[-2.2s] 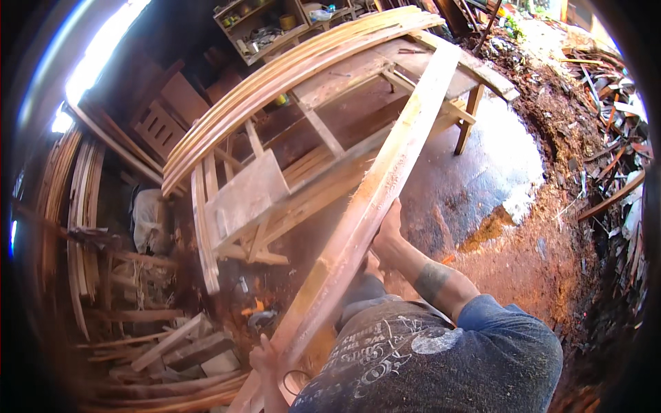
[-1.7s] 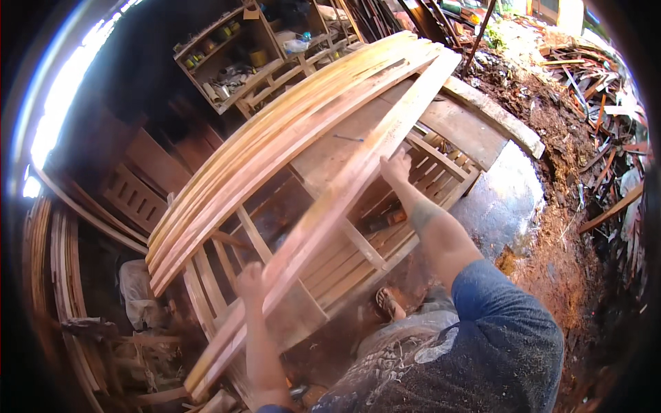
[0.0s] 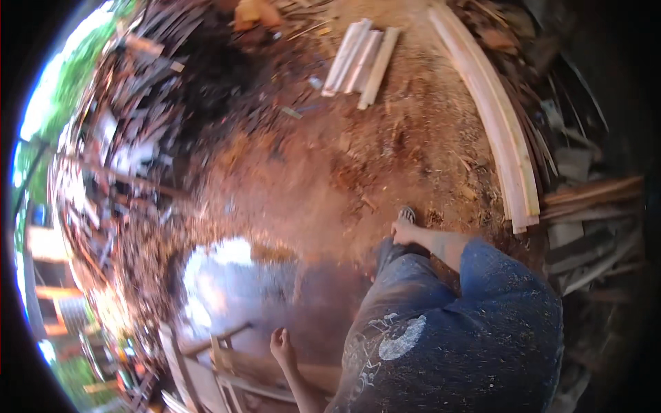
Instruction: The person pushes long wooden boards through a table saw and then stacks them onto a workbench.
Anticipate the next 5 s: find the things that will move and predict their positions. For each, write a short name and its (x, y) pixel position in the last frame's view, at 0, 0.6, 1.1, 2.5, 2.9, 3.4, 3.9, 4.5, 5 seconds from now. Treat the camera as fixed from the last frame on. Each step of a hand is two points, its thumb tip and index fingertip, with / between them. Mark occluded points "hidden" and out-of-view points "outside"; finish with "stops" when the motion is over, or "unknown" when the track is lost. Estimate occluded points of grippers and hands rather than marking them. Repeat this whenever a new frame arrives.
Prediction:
long pale wooden board with a knot: (498, 108) (498, 108) (498, 108) (536, 117) (534, 84) (507, 62) (495, 44) (474, 20) outside
left hand: (284, 332)/(281, 329) (358, 150)/(359, 152) (421, 121)/(414, 125) (496, 112)/(495, 116) (479, 82)/(480, 85) (500, 58)/(503, 70) (509, 48)/(513, 56) (465, 25)/(472, 33) outside
right hand: (393, 243)/(394, 236) (508, 185)/(500, 194) (522, 234)/(507, 237) (589, 204)/(586, 208) (608, 175)/(604, 183) (584, 172)/(572, 179) (522, 79)/(522, 93) (507, 30)/(506, 43) outside/(480, 9)

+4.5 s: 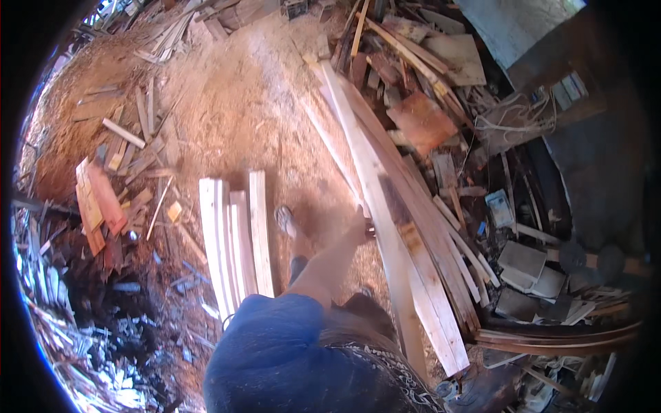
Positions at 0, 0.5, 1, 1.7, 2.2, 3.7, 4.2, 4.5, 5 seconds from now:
long pale wooden board with a knot: (380, 217) (303, 120) (276, 47) (267, 12) (259, 15) (257, 12) (255, 9) (254, 6) (251, 4)
left hand: (362, 208)/(375, 217) (310, 135)/(329, 145) (274, 34)/(285, 37) (268, 5)/(274, 4) outside outside outside outside outside
right hand: (440, 346)/(430, 354) (398, 233)/(395, 256) (356, 141)/(356, 168) (324, 85)/(328, 104) (310, 66)/(305, 80) (303, 54)/(297, 67) (297, 38)/(290, 49) (295, 39)/(289, 51) (284, 23)/(278, 32)

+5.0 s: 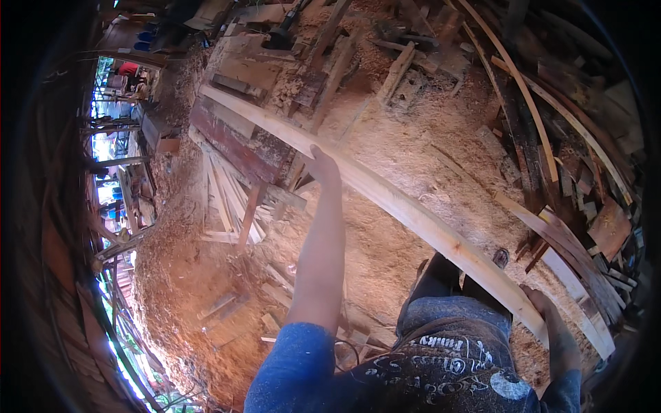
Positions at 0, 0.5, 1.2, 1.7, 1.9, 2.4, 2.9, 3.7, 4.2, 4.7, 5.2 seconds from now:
long pale wooden board with a knot: (351, 173) (316, 152) (277, 129) (262, 122) (255, 117) (243, 110) (242, 109) (260, 111) (265, 118) (253, 112) (241, 106)
left hand: (312, 146)/(304, 153) (282, 127)/(276, 136) (251, 112)/(248, 123) (237, 106)/(236, 116) (231, 102)/(229, 111) (219, 94)/(217, 102) (211, 88)/(210, 96) (263, 109)/(253, 112) (260, 112)/(250, 116) (247, 107)/(237, 110) (233, 100)/(224, 103)
right hand: (524, 284)/(520, 300) (496, 258)/(493, 277) (451, 223)/(458, 246) (417, 200)/(425, 225) (404, 189)/(414, 214) (358, 156)/(367, 180) (334, 147)/(342, 161) (448, 176)/(457, 179) (459, 204)/(442, 213) (428, 187)/(419, 196) (391, 162)/(382, 168)

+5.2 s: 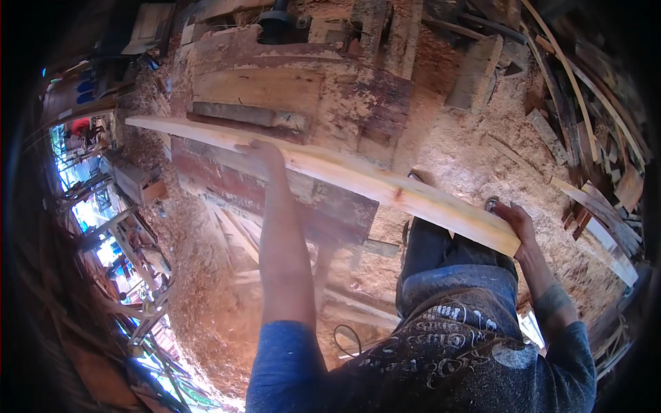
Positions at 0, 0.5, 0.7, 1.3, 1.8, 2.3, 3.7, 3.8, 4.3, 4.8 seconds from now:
long pale wooden board with a knot: (281, 154) (256, 145) (247, 147) (234, 138) (199, 140) (192, 133) (191, 159) (189, 159) (191, 146) (174, 140)
left hand: (251, 141)/(235, 147) (219, 134)/(212, 138) (215, 135)/(207, 139) (294, 143)/(269, 146) (242, 144)/(227, 147) (226, 127)/(214, 131) (289, 217)/(283, 227) stops
right hand: (514, 204)/(496, 205) (471, 180)/(456, 184) (458, 175)/(446, 177) (438, 160)/(430, 167) (337, 187)/(334, 148) (309, 166)/(283, 141) (260, 150)/(233, 135) (253, 148)/(228, 134) (233, 139)/(210, 126) (207, 132)/(188, 121)

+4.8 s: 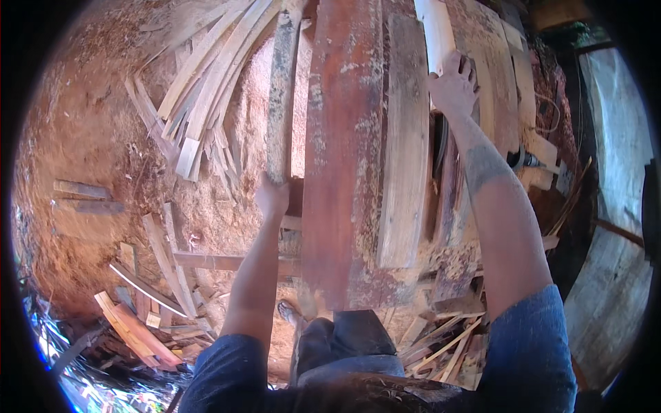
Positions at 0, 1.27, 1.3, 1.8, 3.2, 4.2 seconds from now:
long pale wooden board with a knot: (434, 12) (375, 135) (336, 95) (231, 288) (262, 363) (312, 400)
left hand: (286, 182)/(266, 172) (306, 173)/(283, 153) (327, 185)/(304, 160) (226, 378)/(221, 370) outside/(218, 401) (246, 394)/(260, 391)
right hand: (437, 74)/(461, 51) (315, 279)/(344, 238) (304, 308)/(330, 277) (263, 368)/(262, 348) (256, 335)/(258, 316) (407, 407)/(412, 403)

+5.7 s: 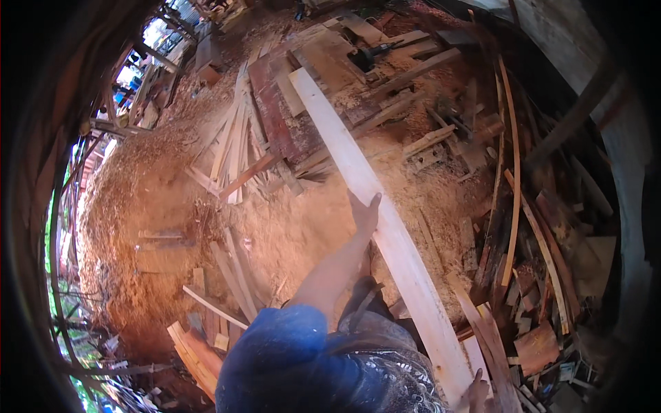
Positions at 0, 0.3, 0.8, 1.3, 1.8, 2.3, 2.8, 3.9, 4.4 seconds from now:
long pale wooden board with a knot: (380, 217) (376, 213) (380, 218) (369, 197) (343, 146) (322, 112) (309, 96) (304, 85) (315, 98)
left hand: (379, 196)/(349, 190) (373, 190)/(344, 184) (375, 189)/(346, 182) (357, 164)/(330, 161) (333, 121)/(313, 121) (317, 95)/(296, 97) (297, 72)/(280, 75) (301, 94)/(293, 95) (321, 98)/(305, 95)
right hand: (480, 370)/(478, 385) (477, 367)/(471, 384) (478, 369)/(471, 388) (472, 349)/(464, 371) (445, 282)/(439, 312) (412, 222)/(411, 249) (361, 163)/(372, 179) (336, 107)/(343, 122) (388, 224)/(406, 237)

